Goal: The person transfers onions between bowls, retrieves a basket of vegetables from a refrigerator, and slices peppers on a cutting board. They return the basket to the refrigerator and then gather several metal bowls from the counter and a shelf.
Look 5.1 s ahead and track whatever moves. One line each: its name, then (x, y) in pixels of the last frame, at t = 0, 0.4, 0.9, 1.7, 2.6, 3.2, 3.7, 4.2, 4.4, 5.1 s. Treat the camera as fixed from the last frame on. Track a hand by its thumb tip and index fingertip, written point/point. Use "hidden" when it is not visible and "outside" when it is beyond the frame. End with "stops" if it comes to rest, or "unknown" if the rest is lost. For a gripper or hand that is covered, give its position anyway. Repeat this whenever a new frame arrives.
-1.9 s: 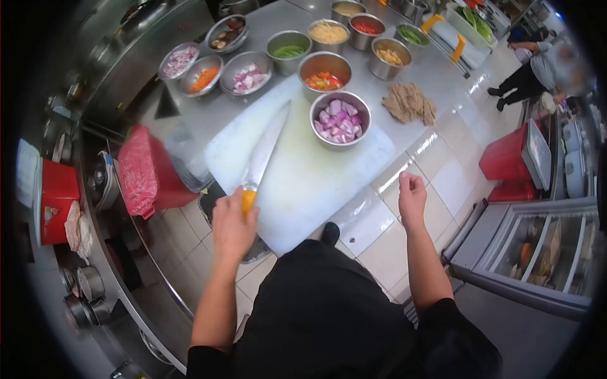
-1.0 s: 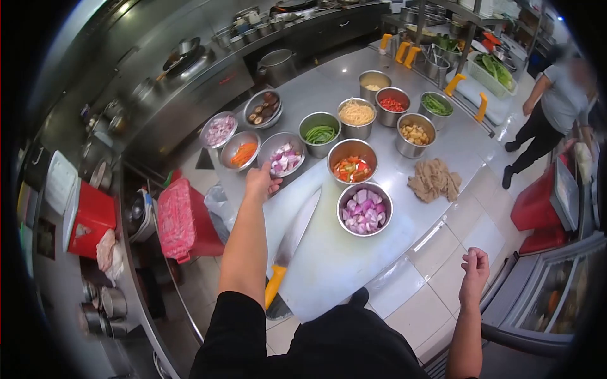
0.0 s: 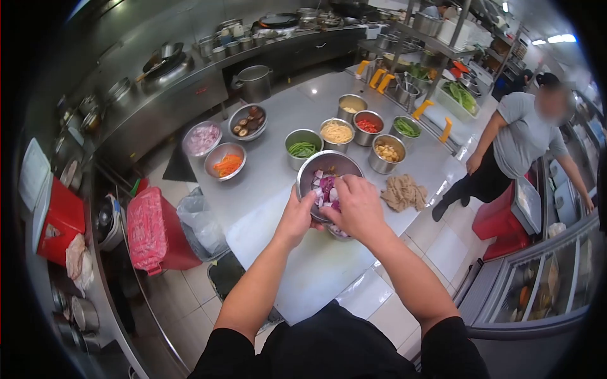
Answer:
shallow steel bowl: (330, 185) (333, 186) (339, 174) (329, 174) (332, 178) (318, 170) (229, 227) (164, 289) (122, 325) hidden
chopped red onion pieces: (327, 190) (327, 190) (336, 213) (343, 219) stops
left hand: (313, 192)/(312, 181) (318, 194)/(314, 181) (318, 189)/(311, 165) (313, 192)/(307, 172) (314, 193)/(307, 169) (303, 191)/(292, 167) (226, 249)/(216, 238) (169, 310)/(170, 306) (129, 342)/(127, 338) outside
right hand: (327, 207)/(336, 183) (326, 206)/(332, 188) (330, 203)/(329, 194) (352, 201)/(348, 193) (344, 198)/(343, 199) (361, 219)/(361, 217) (354, 218)/(348, 218) (351, 219)/(348, 208) (353, 203)/(350, 191) (303, 299)/(316, 293)

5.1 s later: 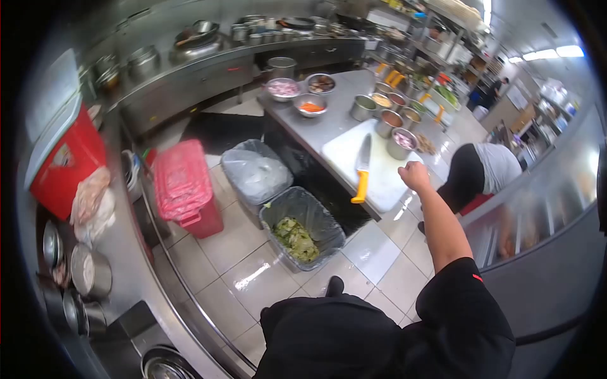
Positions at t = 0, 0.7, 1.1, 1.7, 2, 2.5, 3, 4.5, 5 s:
chef's knife with yellow handle: (363, 168) (364, 165) (363, 164) (363, 157) stops
deep steel cup of red onion: (402, 143) (402, 141) (422, 142) (415, 85) (404, 91) stops
chopped red onion pieces: (404, 140) (406, 140) (425, 137) (416, 83) (405, 89) (401, 92) (418, 79) hidden hidden
left hand: (138, 373)/outside (370, 178)/(351, 169) (365, 173)/(349, 167) (365, 160)/(352, 165) (371, 159)/(355, 163) (367, 157)/(353, 164) (380, 182)/(362, 177) unknown
right hand: (401, 174)/(406, 172) (409, 158)/(414, 146) (430, 153)/(434, 147) (417, 91)/(420, 91) (404, 96)/(407, 95) (405, 100)/(408, 101) (419, 109)/(412, 100) unknown

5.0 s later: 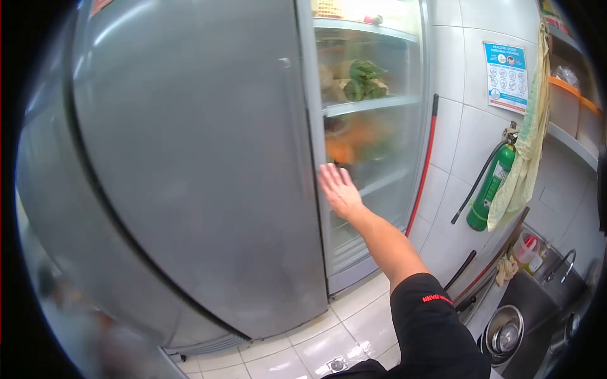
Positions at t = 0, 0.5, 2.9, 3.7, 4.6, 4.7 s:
glass refrigerator door: (368, 142) (366, 130) (465, 153) hidden hidden hidden
white plastic basket of vegetables: (327, 9) (327, 9) hidden outside hidden hidden

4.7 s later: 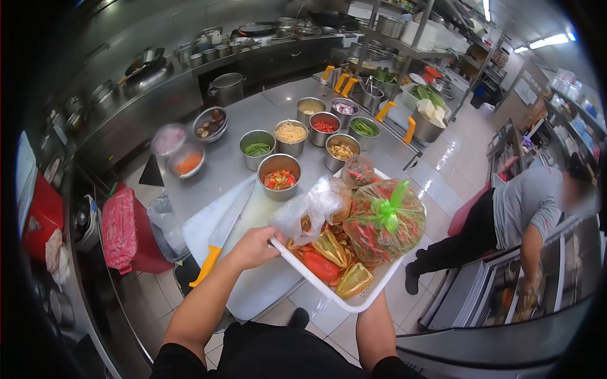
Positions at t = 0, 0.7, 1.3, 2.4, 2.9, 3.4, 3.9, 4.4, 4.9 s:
chef's knife with yellow handle: (219, 237) (219, 237) (220, 237) (221, 235) (233, 269) (194, 279) (213, 277) (205, 297) (203, 283)
white plastic basket of vegetables: (346, 235) (339, 211) stops
clear plastic bag of food: (313, 208) (312, 175) (344, 145) (310, 175) (305, 177) (319, 141) (303, 180) stops
green-orange pepper piece: (330, 247) (324, 211) (324, 211) hidden hidden (317, 197) (243, 249) (241, 248) (230, 248)
red pepper piece: hidden hidden hidden hidden hidden (303, 181) (240, 267) (238, 264) (237, 261)
left hand: (279, 254)/(278, 244) (261, 229)/(257, 211) (223, 283)/(212, 255) (220, 275)/(212, 251) (216, 289)/(214, 276) (194, 305)/(190, 295) (208, 294)/(207, 289) (192, 314)/(191, 309) (188, 303)/(185, 300)
right hand: (383, 246)/(374, 240) (404, 225)/(404, 223) (355, 139)/(362, 133) (320, 210)/(314, 204) (313, 208)/(304, 207) (327, 179)/(321, 172) (258, 248)/(268, 247) (249, 261)/(251, 252) (241, 261)/(241, 257)

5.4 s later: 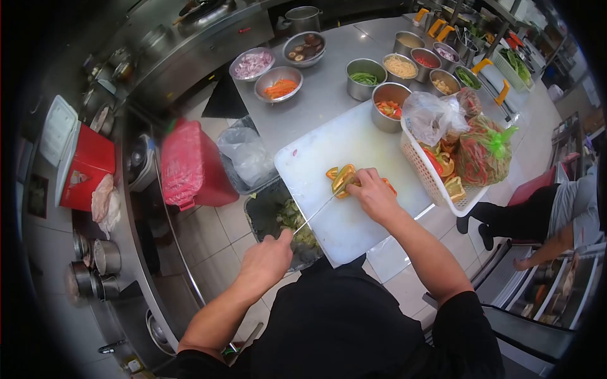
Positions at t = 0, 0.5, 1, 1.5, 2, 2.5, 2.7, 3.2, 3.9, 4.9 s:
chef's knife with yellow handle: (307, 222) (309, 223) (316, 223) (312, 220) (298, 222) (305, 209) (305, 218) (291, 188) (325, 208) (299, 224)
green-orange pepper piece: (343, 180) (338, 179) (338, 175) (338, 175) (330, 178) (327, 172) (328, 171) (333, 171) (355, 151) (389, 106)
left hand: (289, 246)/(284, 241) (290, 247)/(285, 243) (299, 243)/(294, 241) (295, 242)/(289, 238) (284, 245)/(278, 244) (289, 232)/(285, 231) (289, 238)/(283, 236) (273, 212)/(269, 209) (324, 222)/(321, 223) (291, 246)/(292, 250)
right hand: (360, 194)/(350, 189) (353, 198)/(353, 191) (356, 200)/(356, 194) (359, 192)/(359, 186) (343, 183)/(341, 176) (343, 182)/(346, 178) (343, 183)/(346, 178) (329, 209)/(355, 178) (346, 147)/(351, 141) (356, 173)/(355, 169)

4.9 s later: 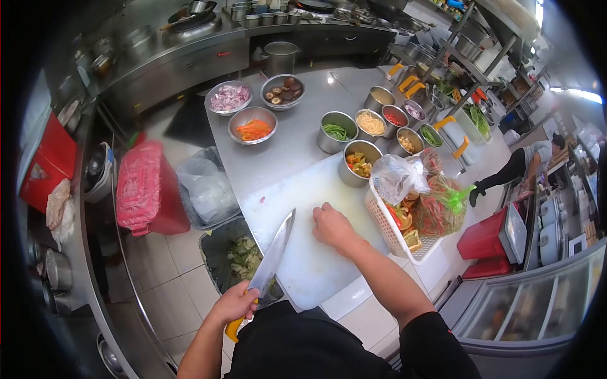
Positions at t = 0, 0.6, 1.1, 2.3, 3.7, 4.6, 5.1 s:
chef's knife with yellow handle: (265, 271) (264, 273) (279, 279) (293, 276) (279, 267) (293, 273) (248, 263)
red pepper piece: hidden (349, 251) (314, 239) (314, 232) (311, 229) stops
left hand: (258, 292)/(258, 295) (255, 294)/(253, 296) (265, 303)/(259, 299) (276, 298)/(269, 294) (265, 290)/(258, 288) (276, 295)/(268, 293) (248, 275)/(241, 272)
right hand: (321, 225)/(320, 221) (357, 257)/(358, 247) (315, 254)/(318, 249) (329, 260)/(330, 254) (335, 241)/(338, 236) (333, 252)/(334, 246) (316, 256)/(329, 223)

